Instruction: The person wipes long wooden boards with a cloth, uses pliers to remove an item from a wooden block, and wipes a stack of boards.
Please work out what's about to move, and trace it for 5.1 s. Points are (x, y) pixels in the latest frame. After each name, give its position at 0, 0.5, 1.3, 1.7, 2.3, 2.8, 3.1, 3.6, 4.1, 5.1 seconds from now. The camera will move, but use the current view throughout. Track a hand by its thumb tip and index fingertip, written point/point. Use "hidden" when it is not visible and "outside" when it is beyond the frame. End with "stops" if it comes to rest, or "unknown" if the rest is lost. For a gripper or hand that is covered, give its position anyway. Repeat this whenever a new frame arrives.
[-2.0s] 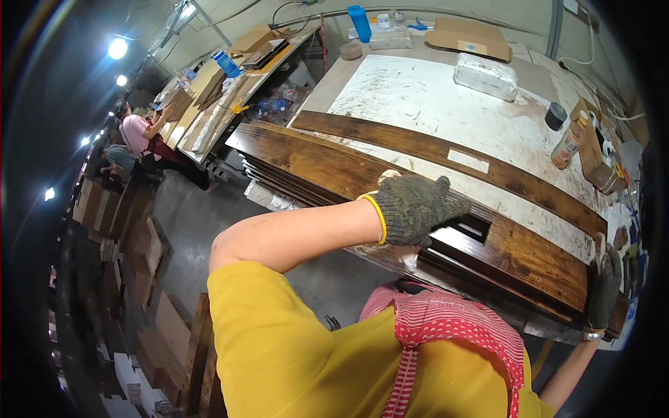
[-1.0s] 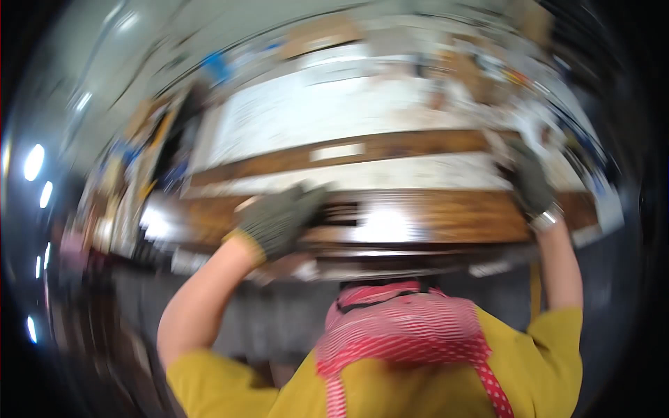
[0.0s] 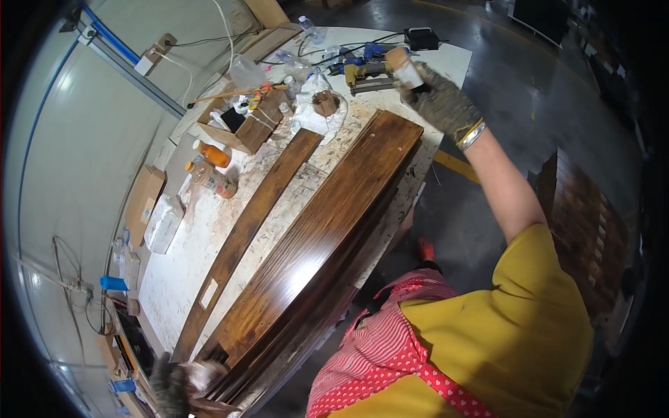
crumpled stained cloth: (204, 375) (268, 219) (301, 186) stops
small white putty scraper: (405, 69) (395, 94) (385, 125) (374, 117) (325, 88) (332, 96) (328, 99) (330, 100) (346, 96) (380, 112)
left hand: (179, 369)/(166, 354) (273, 185)/(259, 186) (315, 108)/(303, 122) (320, 107)/(314, 110) (299, 105)/(302, 110) (293, 107)/(298, 113) (308, 107)/(310, 113) (307, 106)/(311, 114) (302, 117)/(300, 112) (373, 200)/(325, 168)
right hand: (417, 72)/(402, 67) (404, 87)/(393, 92) (394, 136)/(384, 128) (384, 122)/(375, 116) (326, 91)/(328, 84) (330, 93)/(330, 97) (332, 92)/(327, 94) (328, 92)/(326, 91) (359, 102)/(349, 94) (393, 113)/(373, 101)

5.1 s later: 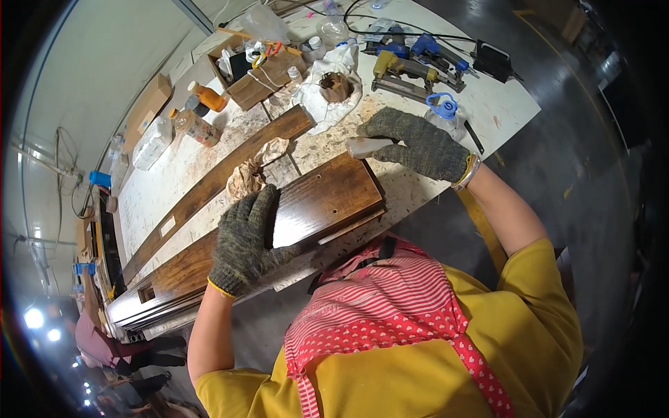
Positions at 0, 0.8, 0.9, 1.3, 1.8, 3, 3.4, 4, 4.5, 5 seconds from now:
small white putty scraper: (366, 146) (402, 198) (396, 205) (394, 211) (342, 219) (226, 281) (197, 292) (179, 300) (156, 306) (139, 314)
left hand: (300, 245)/(270, 189) (176, 259)/(168, 243) (168, 266)/(165, 256) (168, 262)/(165, 256) (167, 259)/(165, 251) (135, 282)/(134, 270) (136, 283)/(135, 277) (143, 290)/(137, 277) (141, 288)/(138, 275) (119, 299)/(118, 291)
right hand: (379, 156)/(366, 128) (400, 213)/(410, 187) (390, 220)/(400, 195) (380, 225)/(390, 204) (334, 234)/(339, 215) (228, 287)/(225, 280) (196, 295)/(195, 289) (180, 304)/(178, 300) (163, 313)/(155, 304) (145, 321)/(141, 313)

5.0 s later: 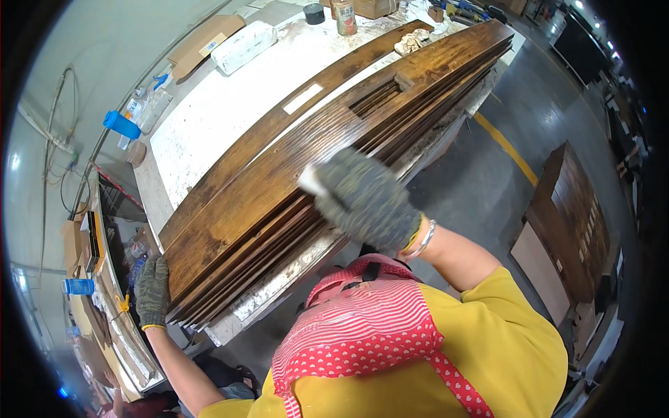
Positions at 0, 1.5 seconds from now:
small white putty scraper: (311, 181) (185, 296)
right hand: (328, 194)/(326, 167) (195, 307)/(185, 291)

